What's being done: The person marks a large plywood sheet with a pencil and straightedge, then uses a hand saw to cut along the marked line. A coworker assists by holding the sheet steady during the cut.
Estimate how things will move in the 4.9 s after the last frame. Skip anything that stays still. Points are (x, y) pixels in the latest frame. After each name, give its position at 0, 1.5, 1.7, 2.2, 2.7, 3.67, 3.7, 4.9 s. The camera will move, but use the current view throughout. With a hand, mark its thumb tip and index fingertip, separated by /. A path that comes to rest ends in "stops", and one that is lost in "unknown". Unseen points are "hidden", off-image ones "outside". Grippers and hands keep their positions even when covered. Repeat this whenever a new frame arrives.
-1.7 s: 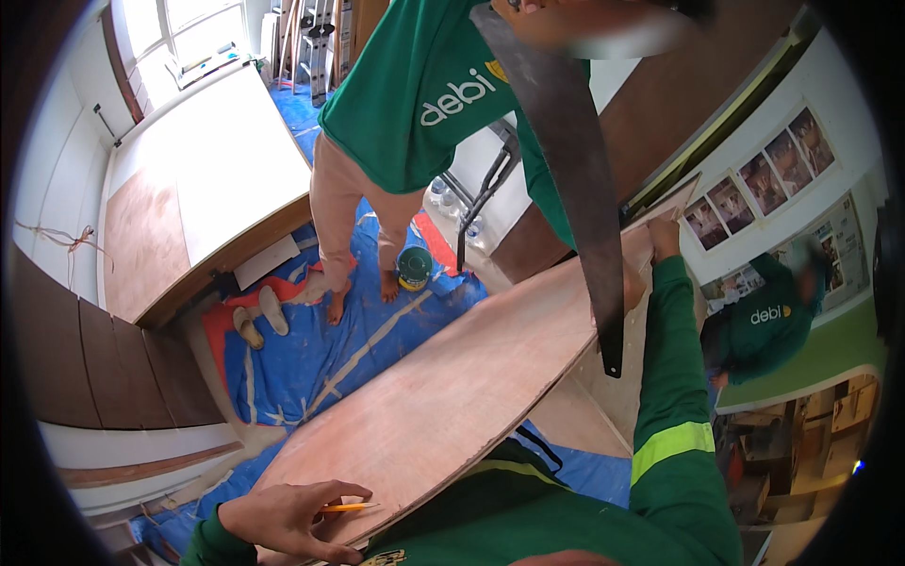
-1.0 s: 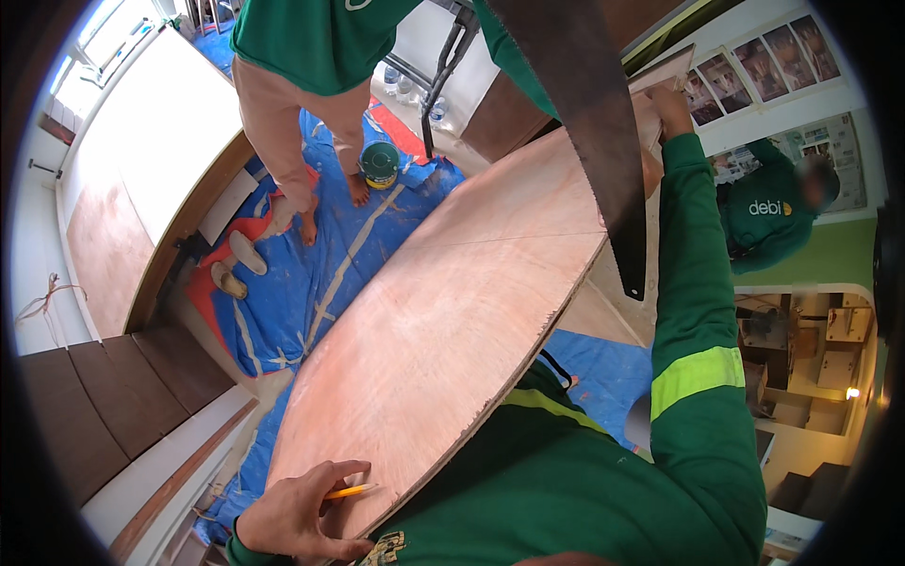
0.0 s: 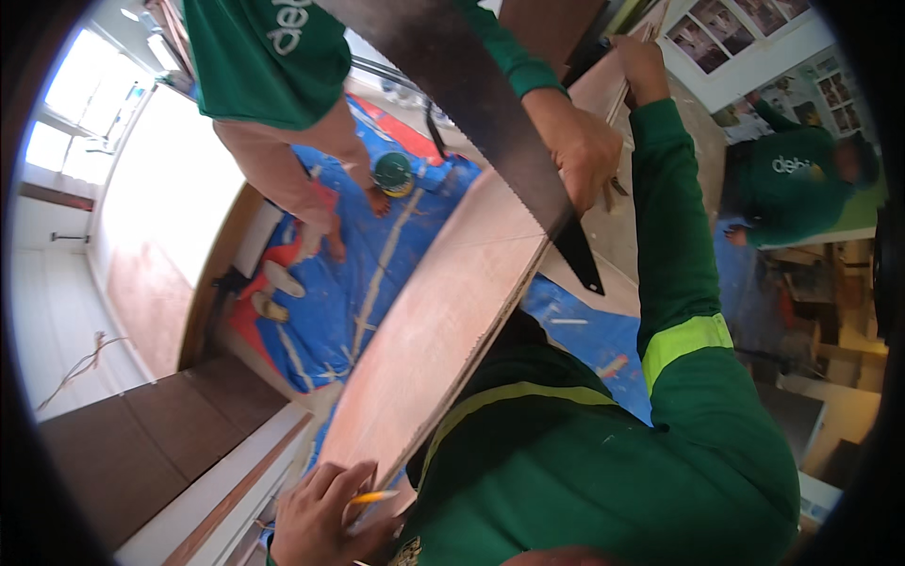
yellow pencil: (372, 497) (481, 305) (443, 391) (367, 471) (370, 482) (392, 516) (390, 516) (375, 482)
large plywood sheet: (452, 290) (504, 322) (497, 309) (458, 317) (447, 302) (450, 320) (452, 325) (434, 310)
left hand: (388, 518)/(376, 459) (474, 321)/(461, 311) (435, 398)/(419, 375) (396, 500)/(382, 436) (390, 508)/(382, 439) (400, 534)/(404, 474) (399, 535)/(404, 475) (390, 510)/(393, 443)
right hand: (609, 36)/(615, 47) (797, 354)/(691, 182) (739, 76)/(662, 1) outside/(593, 20) outside/(597, 16) (600, 1)/(615, 25) (601, 1)/(615, 25) outside/(601, 20)

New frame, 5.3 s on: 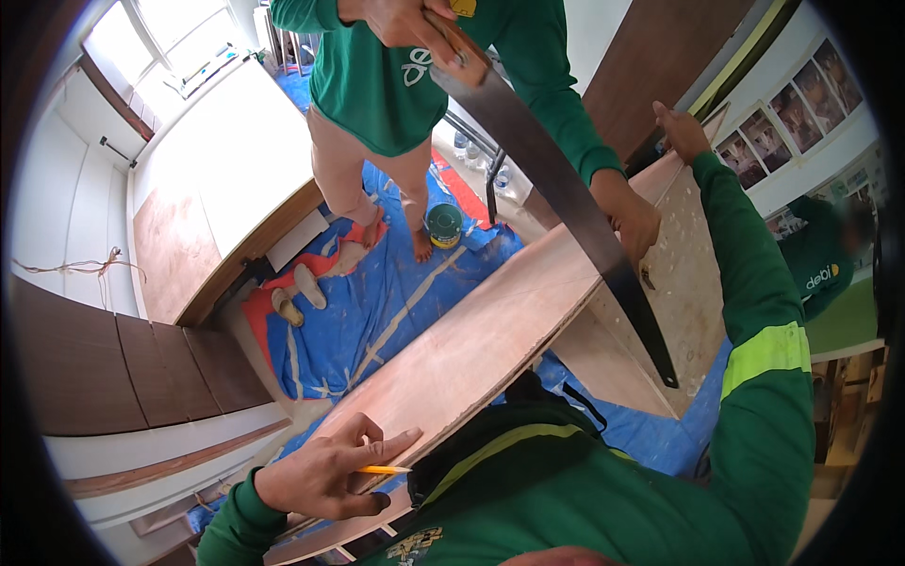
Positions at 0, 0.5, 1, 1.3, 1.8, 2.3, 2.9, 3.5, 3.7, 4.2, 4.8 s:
right hand: (654, 102)/(663, 124) (656, 102)/(663, 124) (660, 105)/(664, 130) (656, 100)/(659, 123) (656, 101)/(660, 127) (661, 104)/(661, 130) (677, 110)/(704, 108) (678, 136)/(704, 143) (676, 137)/(701, 141) (678, 135)/(704, 146) (679, 134)/(695, 140)

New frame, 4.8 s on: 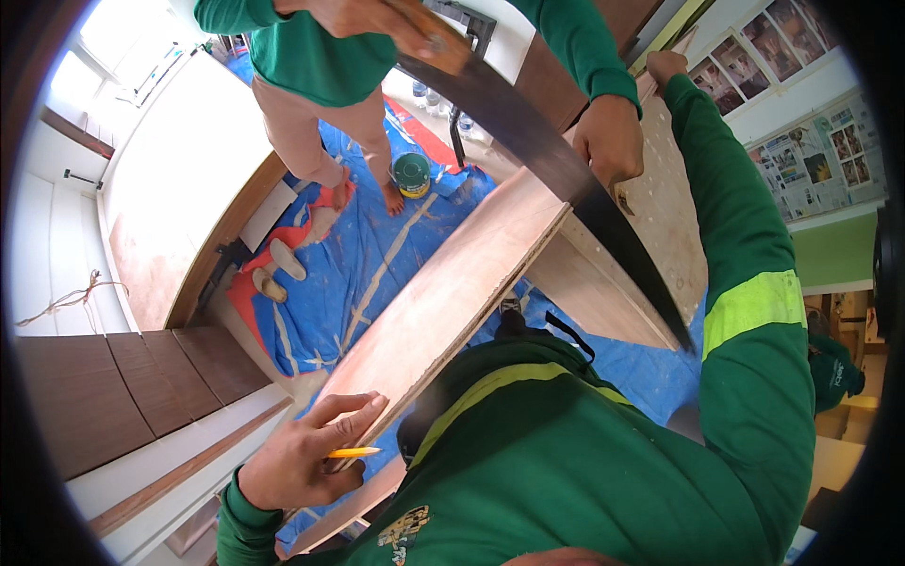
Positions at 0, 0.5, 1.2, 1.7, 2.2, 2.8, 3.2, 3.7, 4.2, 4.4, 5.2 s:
yellow pencil: (353, 453) (363, 460) (360, 459) (368, 460) (382, 446) (360, 443) (367, 444) (372, 450) (362, 463) (366, 474) (360, 478)
large plywood sheet: (467, 269) (462, 277) (462, 285) (460, 299) (455, 283) (464, 266) (461, 270) (464, 275) (455, 282) stops
left hand: (353, 474)/(383, 402) (366, 477)/(394, 409) (358, 478)/(390, 404) (357, 475)/(391, 394) (361, 462)/(388, 394) (347, 468)/(368, 405) (349, 468)/(375, 407) (348, 473)/(373, 408) (355, 479)/(372, 418) (356, 485)/(376, 422) (355, 494)/(379, 429)
right hand: (645, 58)/(664, 64) (650, 60)/(667, 63) (657, 73)/(664, 67) (672, 80)/(668, 61) (667, 72)/(668, 64) (657, 59)/(663, 64) (660, 77)/(667, 69) (664, 76)/(663, 61) (649, 70)/(660, 70) (651, 60)/(657, 66) (659, 67)/(662, 65)

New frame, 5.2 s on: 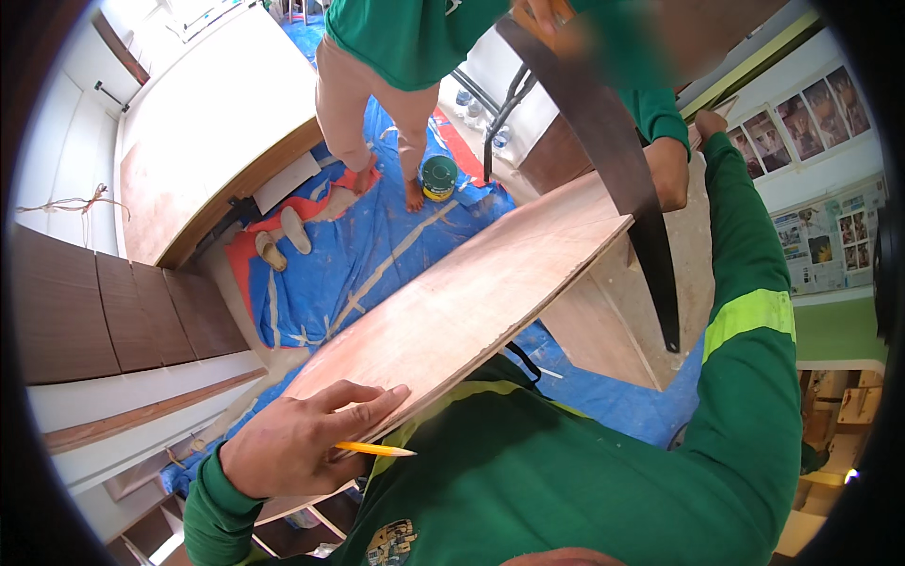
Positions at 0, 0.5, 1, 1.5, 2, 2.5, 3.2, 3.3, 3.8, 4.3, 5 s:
yellow pencil: (375, 449) (375, 462) (381, 481) (372, 481) (361, 470) (372, 482) hidden hidden hidden hidden (370, 455)
large plywood sheet: (481, 283) (483, 292) (482, 308) (488, 309) (473, 294) (477, 304) (497, 317) (495, 315) (505, 314) (501, 308) (479, 289)
left hand: (361, 467)/(410, 396) (358, 470)/(406, 400) (371, 492)/(403, 421) (366, 491)/(399, 417) (350, 482)/(393, 406) (366, 496)/(398, 424) (366, 492)/(402, 427) (369, 496)/(403, 431) (377, 500)/(417, 452) (358, 493)/(404, 446) (378, 472)/(400, 411)
right hand: (696, 126)/(699, 126) (708, 143)/(710, 131) (711, 141)/(715, 136) (709, 135)/(720, 135) (709, 140)/(710, 129) (710, 137)/(715, 131) (716, 135)/(718, 133) (715, 135)/(718, 141) (721, 143)/(723, 145) (724, 144)/(725, 140) (696, 137)/(704, 132)

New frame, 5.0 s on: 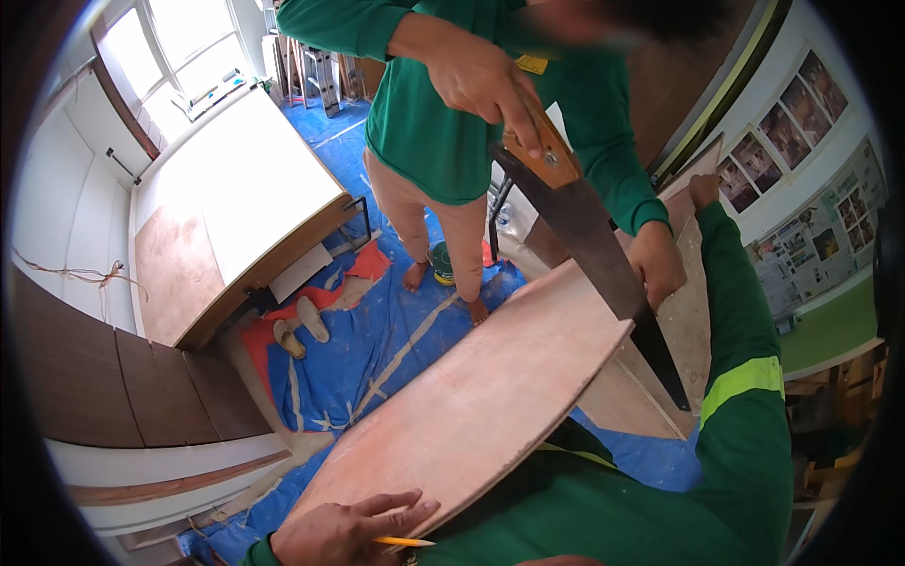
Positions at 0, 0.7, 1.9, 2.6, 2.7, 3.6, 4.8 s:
yellow pencil: (404, 541) (383, 528) (385, 531) (380, 531) (397, 545) (419, 514) outside
large plywood sheet: (495, 382) (500, 373) (495, 372) (496, 379) (493, 387) (456, 431) (330, 529)
left hand: (412, 553)/(429, 503) (387, 540)/(411, 500) (388, 546)/(418, 490) (383, 547)/(414, 491) (399, 558)/(430, 503) (386, 530)/(431, 477) outside
right hand: (688, 185)/(695, 177) (684, 170)/(701, 170) (679, 183)/(685, 167) (681, 163)/(701, 167) (681, 165)/(699, 163) (719, 158)/(723, 146) (458, 368)/(458, 357)

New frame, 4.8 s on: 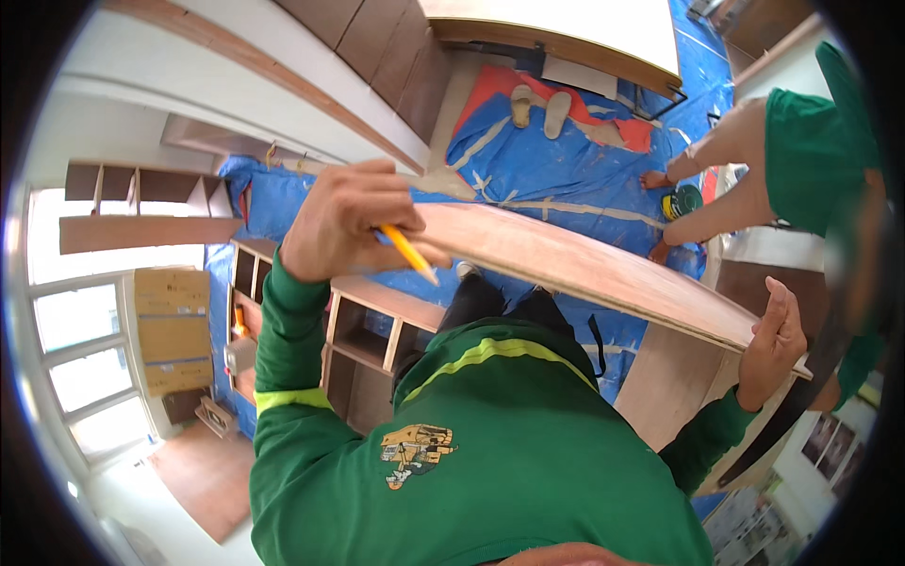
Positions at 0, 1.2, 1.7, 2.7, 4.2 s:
yellow pencil: (409, 252) (325, 281) (305, 237) (503, 58) (627, 144)
large plywood sheet: (601, 272) (512, 177) (564, 214) (649, 200) (688, 296)
left hand: (428, 267)/(408, 226) (347, 255)/(361, 239) (316, 237)/(349, 221) (494, 58)/(508, 59) (630, 132)/(632, 164)
right hand: (781, 288)/(768, 280) (642, 264)/(688, 270) (599, 319)/(617, 329) (531, 329)/(552, 376) (467, 298)/(470, 360)

